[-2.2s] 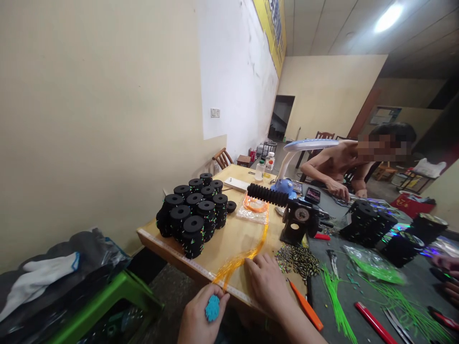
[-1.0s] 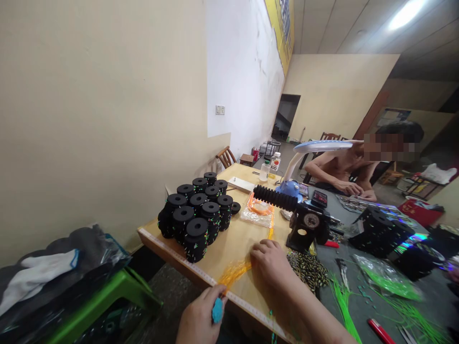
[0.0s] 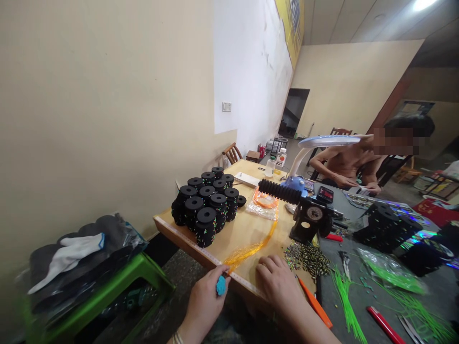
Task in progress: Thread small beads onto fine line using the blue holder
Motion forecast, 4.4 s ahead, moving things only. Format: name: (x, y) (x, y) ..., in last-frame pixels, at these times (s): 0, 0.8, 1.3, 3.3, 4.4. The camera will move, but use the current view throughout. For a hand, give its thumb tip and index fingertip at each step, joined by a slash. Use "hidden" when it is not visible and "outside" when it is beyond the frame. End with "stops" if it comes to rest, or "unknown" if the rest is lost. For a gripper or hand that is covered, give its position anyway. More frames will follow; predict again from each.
blue bead holder: (221, 286) (220, 286) (217, 294) (281, 326) (316, 335)
left hand: (226, 278)/(230, 270) (225, 278)/(229, 270) (228, 282)/(230, 274) (319, 339)/outside outside
right hand: (259, 275)/(258, 275) (265, 302)/(255, 287) (269, 311)/(259, 296) (368, 330)/(366, 340) outside

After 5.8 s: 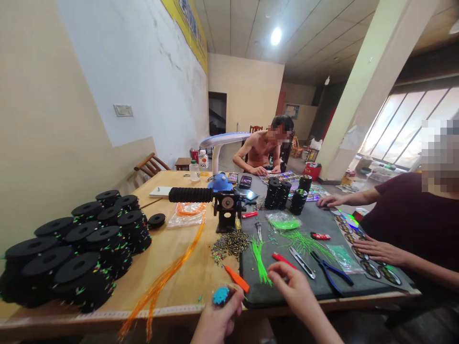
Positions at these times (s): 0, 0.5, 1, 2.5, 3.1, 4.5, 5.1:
blue bead holder: (221, 296) (209, 285) (213, 283) stops
long red lighter: (283, 261) (281, 256) (245, 292) (240, 293) stops
left hand: (242, 290)/(241, 298) (229, 276)/(227, 283) (232, 273)/(231, 278) (233, 272)/(235, 275) (233, 272)/(233, 276) (232, 276)/(226, 282) (232, 275)/(228, 280)
right hand: (269, 273)/(268, 276) (273, 260)/(271, 263) (245, 269)/(242, 303) (242, 268)/(238, 304) (242, 267)/(238, 301) (242, 269)/(237, 304) (238, 271)/(235, 302)

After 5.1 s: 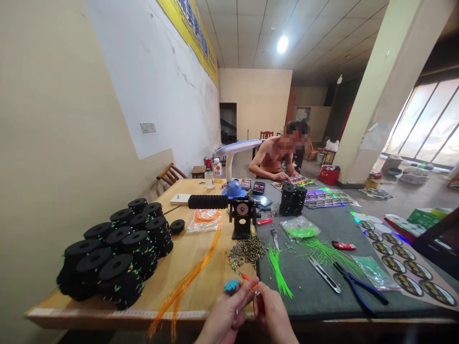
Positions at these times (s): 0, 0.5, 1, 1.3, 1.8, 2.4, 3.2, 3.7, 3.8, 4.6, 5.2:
blue bead holder: (231, 287) (230, 286) (229, 287) (228, 291) (225, 301) (225, 304) (225, 302) (223, 307) (223, 307) (227, 318) (231, 318)
long red lighter: (260, 302) (257, 303) (281, 283) (306, 276) (309, 290) (309, 290) (309, 290) (303, 277) (311, 279) (273, 343) (270, 340)
left hand: (250, 282)/(246, 288) (249, 281)/(248, 286) (248, 281)/(243, 289) (248, 286)/(245, 293) (248, 296)/(245, 301) (246, 299)/(248, 299) (245, 298)/(241, 303) (245, 300)/(243, 306) (245, 301)/(244, 307) (253, 312)/(250, 314) (256, 312)/(254, 314)
right hand: (255, 279)/(254, 311) (251, 279)/(253, 309) (282, 272)/(280, 294) (300, 269)/(304, 271) (255, 312)/(252, 308) (251, 307)/(250, 313) (271, 296)/(268, 291) (310, 281)/(304, 280) (309, 280)/(304, 280) outside/(258, 332) (265, 303)/outside

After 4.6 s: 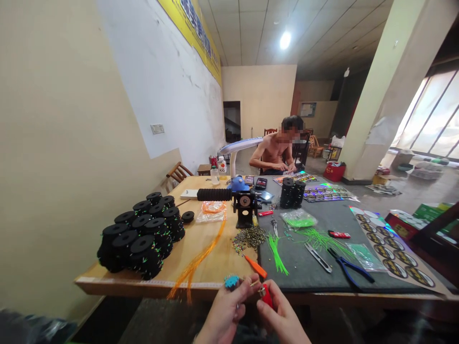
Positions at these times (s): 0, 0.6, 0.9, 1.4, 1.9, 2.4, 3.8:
long red lighter: (266, 296) (265, 297) (262, 299) (263, 296) (263, 295) (279, 286) (311, 265)
left hand: (252, 278)/(250, 281) (254, 278)/(253, 282) (255, 278)/(255, 281) (255, 278)/(255, 277) (254, 278)/(255, 276) (252, 277)/(248, 283) (257, 289)/(256, 290)
right hand: (259, 299)/(257, 295) (263, 275)/(260, 309) (260, 274)/(258, 308) (260, 273)/(259, 309) (261, 272)/(258, 308) (280, 266)/(275, 286) (259, 299)/(256, 298)

